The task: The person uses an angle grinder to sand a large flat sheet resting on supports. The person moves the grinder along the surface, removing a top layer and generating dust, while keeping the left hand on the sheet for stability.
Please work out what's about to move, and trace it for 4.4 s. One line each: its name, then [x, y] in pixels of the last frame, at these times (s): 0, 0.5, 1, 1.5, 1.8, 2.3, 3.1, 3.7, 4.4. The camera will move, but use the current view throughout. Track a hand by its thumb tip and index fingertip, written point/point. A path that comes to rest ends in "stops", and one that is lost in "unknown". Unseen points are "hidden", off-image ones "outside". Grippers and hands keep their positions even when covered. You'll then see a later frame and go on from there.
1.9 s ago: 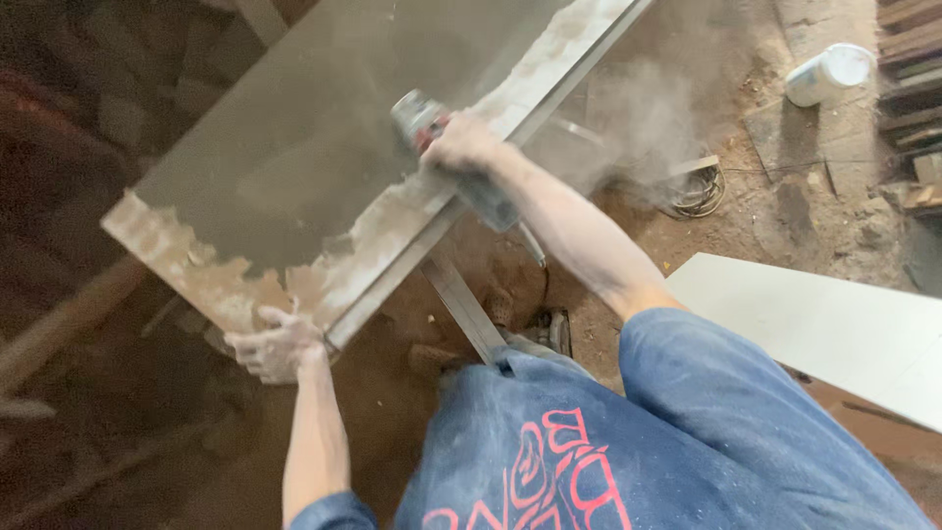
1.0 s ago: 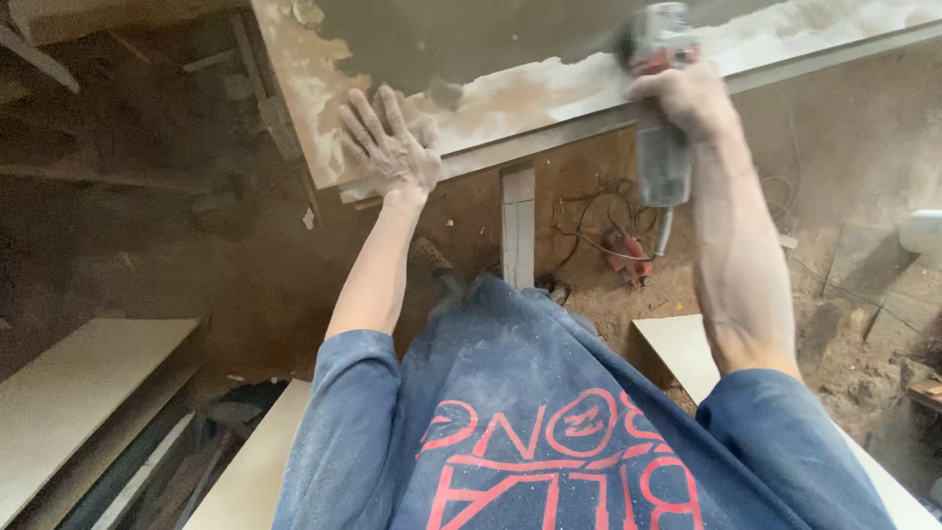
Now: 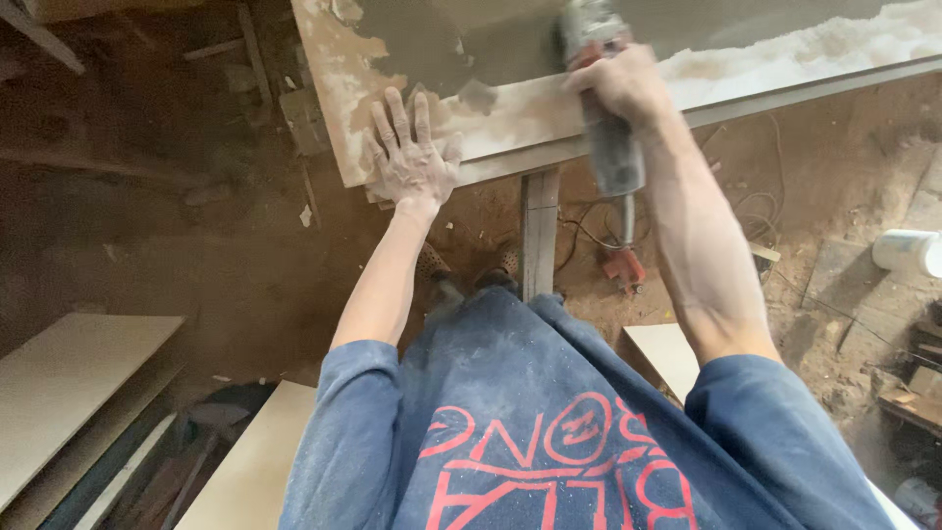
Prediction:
grey and red angle grinder: [603, 91] [603, 74] [535, 82] [433, 132] [420, 153] [499, 175] [468, 189] [542, 116] [787, 43]
left hand: [457, 143]/[415, 93] [458, 140]/[416, 94] [415, 142]/[368, 108] [338, 178]/[320, 164] [353, 198]/[335, 182] [344, 198]/[331, 181] [357, 173]/[342, 153] [465, 145]/[437, 103] [512, 119]/[451, 82]
right hand: [574, 84]/[585, 69] [560, 80]/[570, 66] [500, 84]/[501, 68] [407, 158]/[405, 137] [402, 164]/[399, 144] [476, 191]/[482, 145] [440, 202]/[449, 177] [507, 111]/[526, 104] [758, 32]/[800, 18]

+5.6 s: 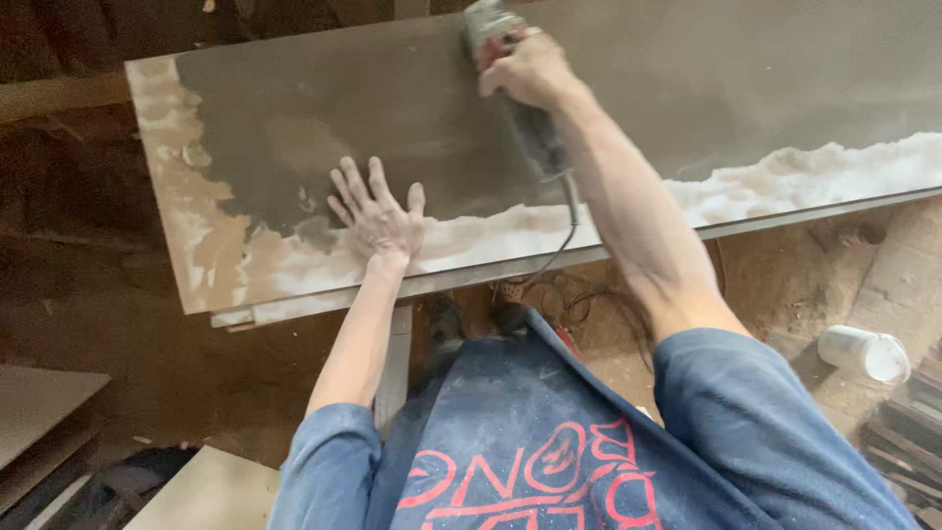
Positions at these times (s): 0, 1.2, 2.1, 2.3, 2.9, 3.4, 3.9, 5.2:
grey and red angle grinder: [517, 85] [300, 79] [719, 54] [654, 52] [589, 117] [581, 100] [557, 123] [486, 178]
left hand: [416, 186]/[370, 155] [408, 172]/[358, 147] [394, 191]/[348, 166] [396, 187]/[350, 162] [401, 181]/[355, 159] [404, 180]/[359, 157] [405, 172]/[361, 150] [338, 191]/[297, 180]
right hand: [484, 88]/[489, 70] [265, 91]/[283, 46] [693, 42]/[708, 34] [626, 38]/[639, 20] [563, 123]/[567, 96] [553, 108]/[564, 81] [520, 146]/[534, 107] [476, 194]/[476, 162]

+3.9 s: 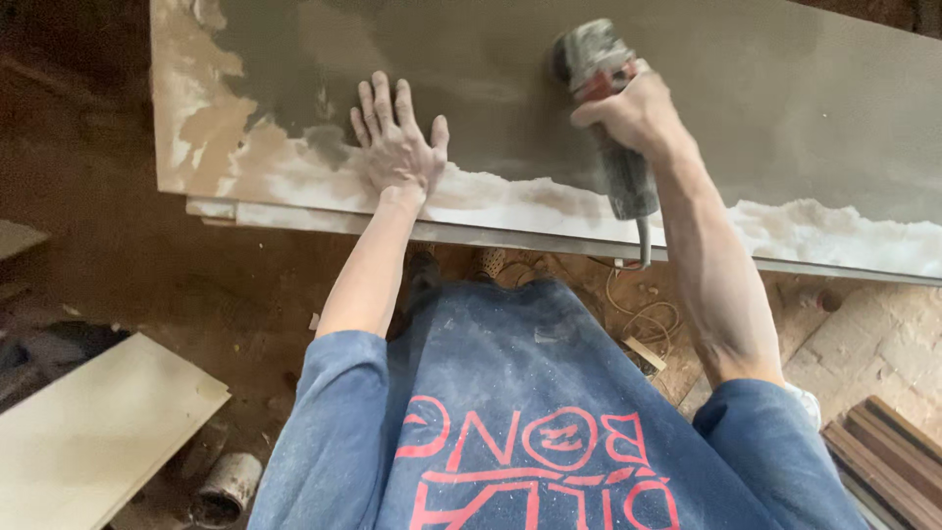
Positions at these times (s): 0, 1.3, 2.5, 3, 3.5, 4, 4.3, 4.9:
grey and red angle grinder: [612, 118] [523, 152] [439, 130] [391, 115] [310, 4] outside outside outside
left hand: [437, 120]/[397, 81] [361, 119]/[320, 93] [312, 139]/[267, 114] [316, 139]/[266, 115] [331, 111]/[261, 68] [350, 111]/[283, 67] stops
right hand: [568, 130]/[593, 93] [508, 166]/[517, 133] [422, 151]/[422, 133] [375, 128]/[368, 99] [261, 25]/outside outside outside outside

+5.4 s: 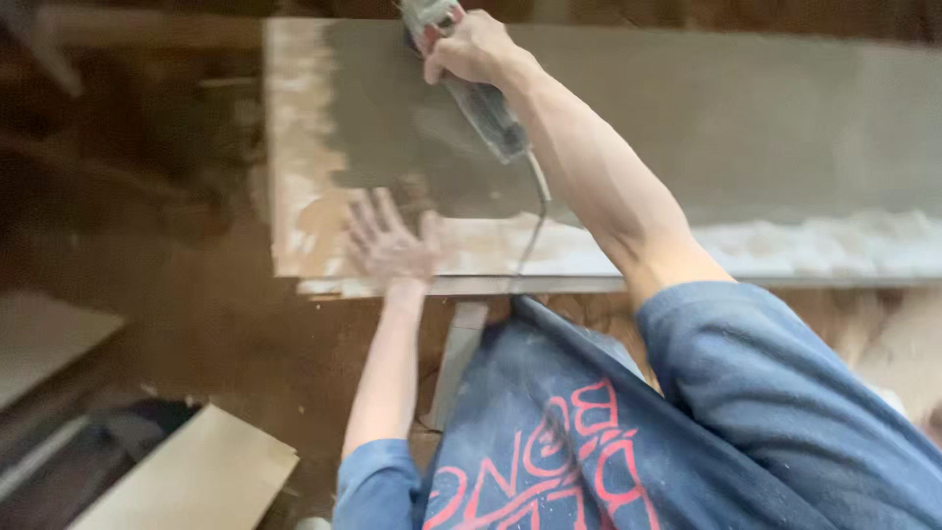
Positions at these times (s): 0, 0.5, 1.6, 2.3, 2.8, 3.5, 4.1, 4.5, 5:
grey and red angle grinder: [467, 74] [769, 124] [788, 294] [676, 279] [654, 276] [647, 262] [611, 254] [619, 237] [608, 235]
left hand: [430, 216]/[375, 189] [529, 228]/[497, 182] [564, 225]/[549, 187] [561, 212]/[554, 179] [561, 214]/[560, 182] [557, 208]/[559, 178] [504, 199]/[495, 173] stops
right hand: [422, 77]/[434, 56] [747, 102]/[759, 91] [771, 283]/[778, 270] [653, 281]/[682, 248] [635, 275]/[665, 249] [629, 261]/[660, 226] [591, 255]/[621, 214] [592, 249]/[621, 212] [584, 245]/[613, 203]

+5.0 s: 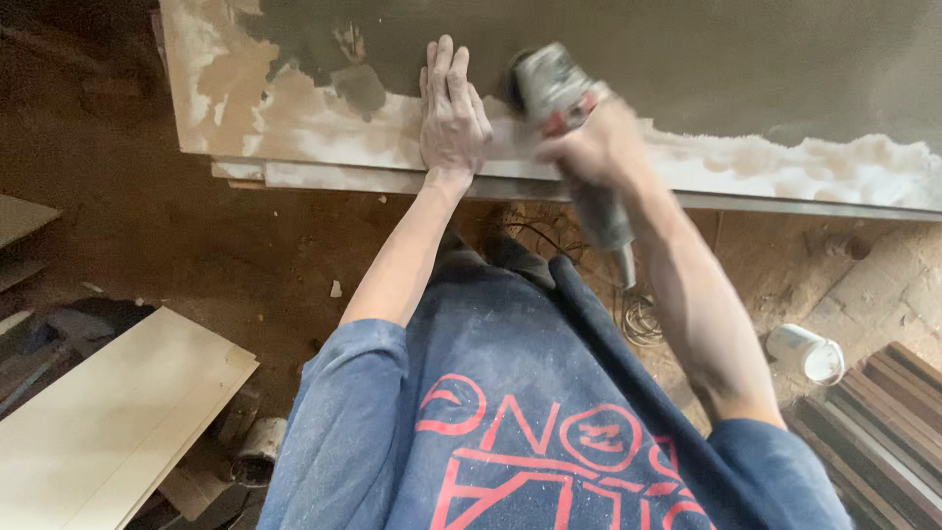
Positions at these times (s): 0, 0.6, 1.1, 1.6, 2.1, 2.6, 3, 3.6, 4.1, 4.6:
grey and red angle grinder: [577, 143] [726, 214] [817, 233] [634, 61] outside outside outside outside outside outside
left hand: [465, 85]/[459, 47] [578, 148]/[574, 99] [572, 162]/[568, 111] [566, 127]/[545, 79] [507, 73]/[463, 27] [505, 72]/[477, 29] [505, 108]/[464, 63] [771, 169]/[776, 113] [751, 168]/[760, 115] [755, 157]/[764, 113]
right hand: [547, 152]/[588, 104] [694, 205]/[716, 193] [811, 195]/[819, 187] [614, 69]/[651, 22] outside outside outside outside outside [936, 235]/outside

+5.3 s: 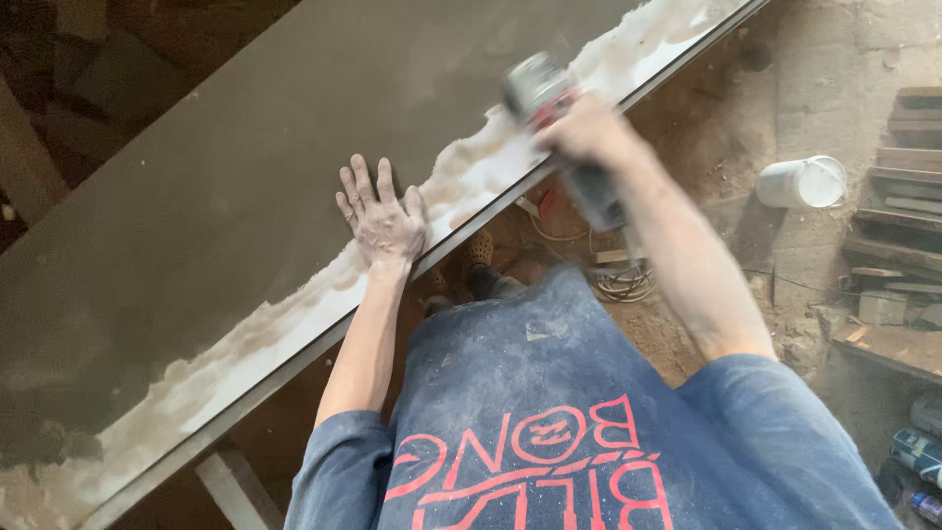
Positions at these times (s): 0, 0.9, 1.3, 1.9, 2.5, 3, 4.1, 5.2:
grey and red angle grinder: [568, 140] [541, 145] [582, 120] [387, 64] [273, 84] outside [204, 125] outside
left hand: [415, 192]/[382, 160] [418, 190]/[381, 157] [417, 196]/[380, 163] [336, 186]/[290, 163] [316, 202]/[268, 187] [314, 207]/[264, 191] [295, 165]/[259, 154] [598, 96]/[559, 52]
right hand: [538, 151]/[554, 115] [515, 152]/[536, 118] [559, 121]/[576, 93] [356, 81]/[366, 51] [253, 103]/[263, 70] outside [172, 147]/[161, 134] outside

